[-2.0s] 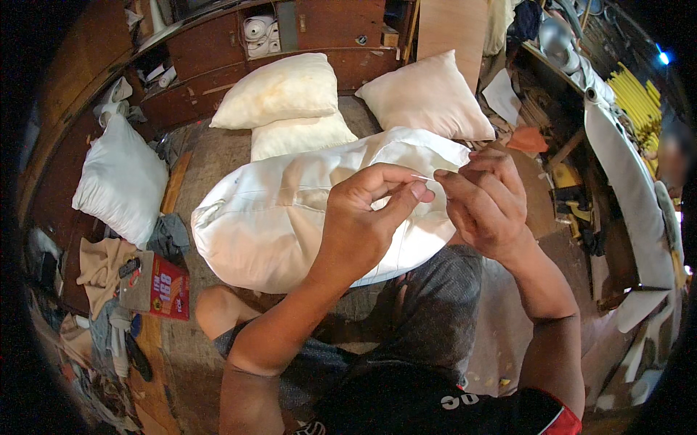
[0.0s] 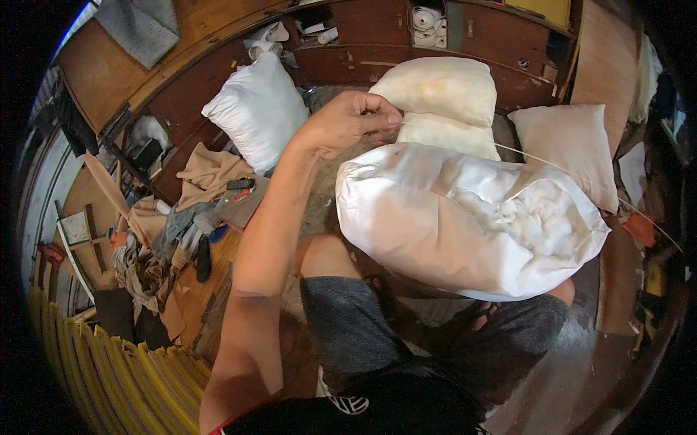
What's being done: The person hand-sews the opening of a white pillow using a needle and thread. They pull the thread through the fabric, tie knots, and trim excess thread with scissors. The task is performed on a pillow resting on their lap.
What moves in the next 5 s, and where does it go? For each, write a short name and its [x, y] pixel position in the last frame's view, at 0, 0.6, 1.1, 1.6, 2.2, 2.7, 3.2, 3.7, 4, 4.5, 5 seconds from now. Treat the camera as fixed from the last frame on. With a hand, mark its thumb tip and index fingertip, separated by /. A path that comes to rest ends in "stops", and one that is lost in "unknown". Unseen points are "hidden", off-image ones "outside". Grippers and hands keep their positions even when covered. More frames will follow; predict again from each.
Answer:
red-handled scissors: hidden hidden hidden [494, 383] [521, 372] [574, 343] [425, 294] [421, 271] [419, 304] [535, 377] [507, 398]
curved needle with thread: [407, 121] [391, 139] [426, 133] hidden hidden [471, 168] [444, 157] [439, 171] [427, 147] [375, 117] hidden
left hand: [397, 122]/[400, 126] [380, 139]/[378, 143] [400, 115]/[403, 109] [315, 103]/[334, 90] [425, 159]/[444, 151] [460, 156]/[472, 164] [430, 143]/[444, 146] [422, 161]/[435, 162] [409, 147]/[419, 147] [367, 119]/[376, 111] [446, 179]/[453, 176]

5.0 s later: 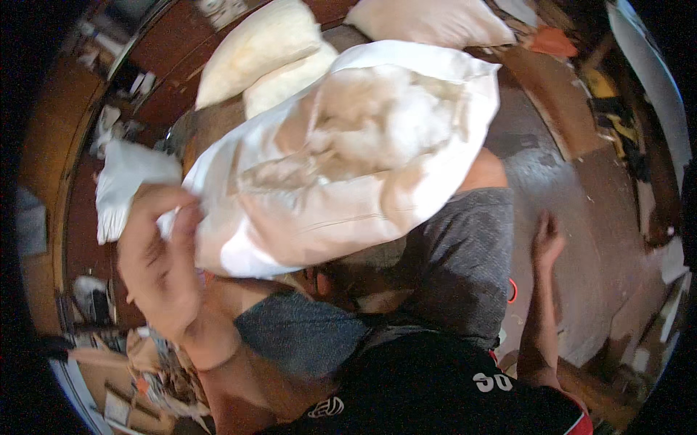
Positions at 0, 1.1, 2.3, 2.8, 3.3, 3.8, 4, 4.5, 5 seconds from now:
curved needle with thread: hidden [306, 155] [250, 156] [281, 164] [280, 162] [288, 165] [287, 156] [292, 113] [311, 118]
left hand: [178, 212]/[178, 204] [293, 174]/[306, 153] [226, 155]/[242, 141] [269, 179]/[278, 160] [273, 175]/[285, 153] [278, 181]/[274, 168] [278, 169]/[274, 154] [270, 181]/[294, 124] [351, 225]/[299, 128]
right hand: [539, 221]/[542, 220] [310, 147]/[308, 149] [316, 166]/[312, 160] [279, 181]/[274, 177] [293, 164]/[290, 176] [303, 167]/[306, 160] [300, 162]/[299, 155] [313, 128]/[309, 111] [322, 127]/[315, 120]

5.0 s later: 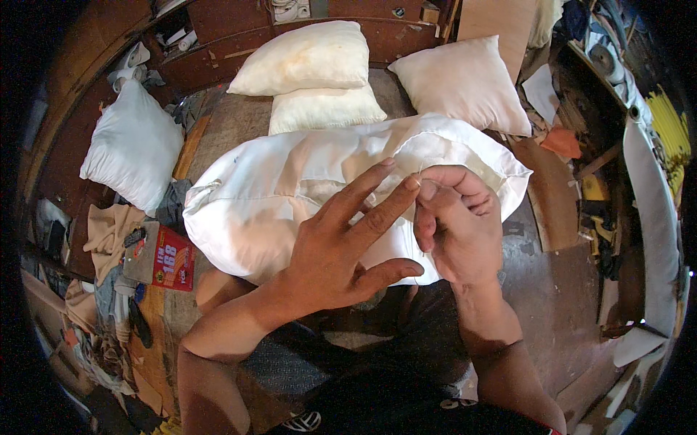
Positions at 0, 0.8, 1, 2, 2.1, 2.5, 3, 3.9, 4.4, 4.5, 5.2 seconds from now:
red-handled scissors: hidden hidden hidden hidden hidden hidden [461, 351] [531, 303] [445, 291] [440, 291] [440, 286]
curved needle with thread: [419, 177] [397, 188] [394, 190] [366, 196] [357, 211] [380, 226] [317, 232] [399, 222] [412, 250] [411, 253] [404, 252]
left hand: [416, 271]/[412, 182] [384, 204]/[384, 189] [383, 200]/[382, 191] [315, 181]/[317, 173] [334, 206]/[335, 193] [330, 221]/[332, 214] [309, 223]/[319, 211] [392, 230]/[393, 224] [402, 253]/[405, 246] [401, 259]/[406, 250] [399, 258]/[398, 253]
right hand: [426, 188]/[417, 179] [405, 198]/[400, 185] [399, 202]/[397, 189] [386, 214]/[387, 195] [366, 228]/[368, 213] [445, 224]/[458, 216] [470, 341]/[477, 339] [513, 309]/[519, 302] [424, 320]/[455, 286] [417, 318]/[452, 288] [418, 311]/[456, 293]

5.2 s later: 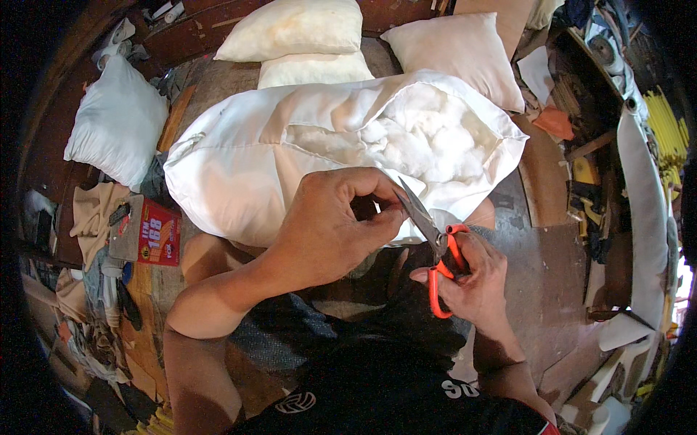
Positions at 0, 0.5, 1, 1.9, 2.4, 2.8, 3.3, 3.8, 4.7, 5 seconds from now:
large white open stuffed pillow: [343, 156] [343, 156] [343, 156] [343, 156] [343, 156] [350, 165] [307, 173] [319, 177] stops
red-handled scissors: [439, 246] [540, 253] [483, 326] [483, 326] [483, 326] [483, 326] hidden hidden hidden hidden
curved needle with thread: [403, 207] [390, 182] [300, 214] [510, 239] [584, 227] [516, 97] [518, 109] [533, 118] [528, 111] [515, 113]
left hand: [398, 213]/[397, 207] [379, 188]/[377, 184] [167, 137]/[191, 97] [71, 234]/[76, 229] [140, 296]/[136, 288] [214, 139]/[210, 132] [115, 162]/[105, 159] [468, 195]/[461, 187] [463, 161]/[462, 150] [454, 157]/[457, 144]
right hand: [415, 274]/[454, 255] [530, 253]/[527, 251] [488, 296]/[495, 297] [528, 240]/[527, 237] [592, 203]/[596, 191] [526, 100]/[519, 96] [515, 108]/[510, 95] [542, 134]/[540, 120] [539, 128]/[536, 116] [531, 126]/[523, 112]

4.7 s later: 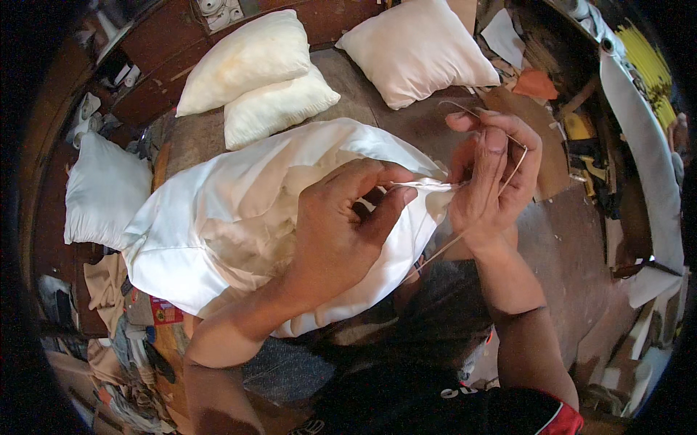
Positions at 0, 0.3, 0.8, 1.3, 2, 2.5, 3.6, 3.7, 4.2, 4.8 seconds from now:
large white open stuffed pillow: [285, 223] [281, 226] [279, 222] [277, 224] [284, 225] [279, 226] [274, 230] [274, 229] [275, 229] [269, 229]
curved needle with thread: [475, 112] [458, 122] [451, 141] [439, 147] [445, 147] [431, 168] [415, 169] [415, 168] [407, 167] [422, 156]
left hand: [408, 195]/[406, 181] [398, 193]/[399, 175] [382, 183]/[382, 159] [393, 189]/[393, 159] [394, 199]/[396, 182] [382, 188]/[383, 186] [384, 183]/[382, 181] [383, 182]/[382, 182] [375, 186]/[375, 181] [370, 171]/[372, 171]
right hand: [494, 132]/[489, 115] [481, 133]/[469, 116] [478, 154]/[470, 137] [461, 155]/[462, 141] [473, 159]/[477, 140] [447, 159]/[446, 155] [438, 157]/[429, 156] [436, 153]/[426, 154] [428, 147]/[412, 153] [440, 151]/[438, 135]

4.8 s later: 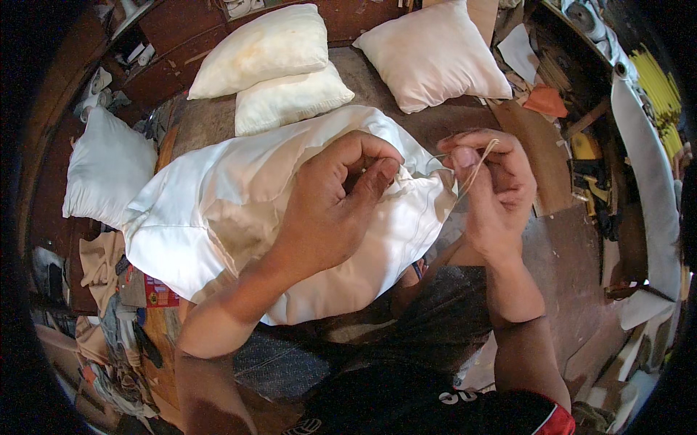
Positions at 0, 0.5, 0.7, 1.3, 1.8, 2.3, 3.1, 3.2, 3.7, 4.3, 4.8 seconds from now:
curved needle with thread: [444, 156] [450, 141] [470, 134] [472, 138] [448, 143] [446, 149] [435, 168] [433, 169] [430, 169] [425, 173] [426, 174]
left hand: [393, 166]/[394, 166] [408, 180]/[401, 162] [415, 204]/[405, 174] [408, 204]/[416, 176] [405, 196]/[408, 169] [396, 187]/[409, 175] [390, 183]/[394, 168] [390, 182]/[394, 168] [387, 182]/[394, 170] [389, 182]/[393, 172] [393, 188]/[386, 179]
right hand: [462, 153]/[461, 137] [461, 146]/[456, 134] [482, 144]/[480, 132] [491, 159]/[495, 138] [461, 167]/[460, 155] [462, 160]/[461, 146] [459, 170]/[459, 164] [457, 172]/[458, 165] [454, 171]/[455, 163] [447, 170]/[442, 165] [449, 167]/[444, 162]

